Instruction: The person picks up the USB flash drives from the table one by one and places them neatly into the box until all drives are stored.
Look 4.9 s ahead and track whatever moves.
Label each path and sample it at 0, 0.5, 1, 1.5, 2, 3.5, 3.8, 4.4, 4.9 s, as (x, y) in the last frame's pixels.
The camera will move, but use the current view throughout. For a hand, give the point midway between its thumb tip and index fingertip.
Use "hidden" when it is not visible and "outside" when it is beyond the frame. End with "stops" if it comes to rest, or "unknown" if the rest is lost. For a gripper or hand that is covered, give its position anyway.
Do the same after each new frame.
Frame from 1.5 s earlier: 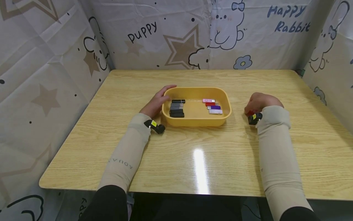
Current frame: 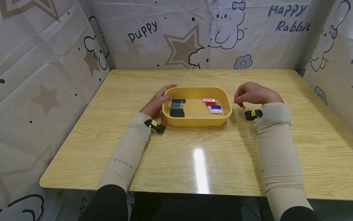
red USB flash drive: (240, 104) (235, 102) (230, 101) (227, 100) (222, 102) (217, 108) (214, 110) (215, 113) (216, 114)
right hand: (229, 101) (225, 100) (220, 100) (217, 100) (213, 101) (207, 106) (207, 107) (207, 111) (207, 111)

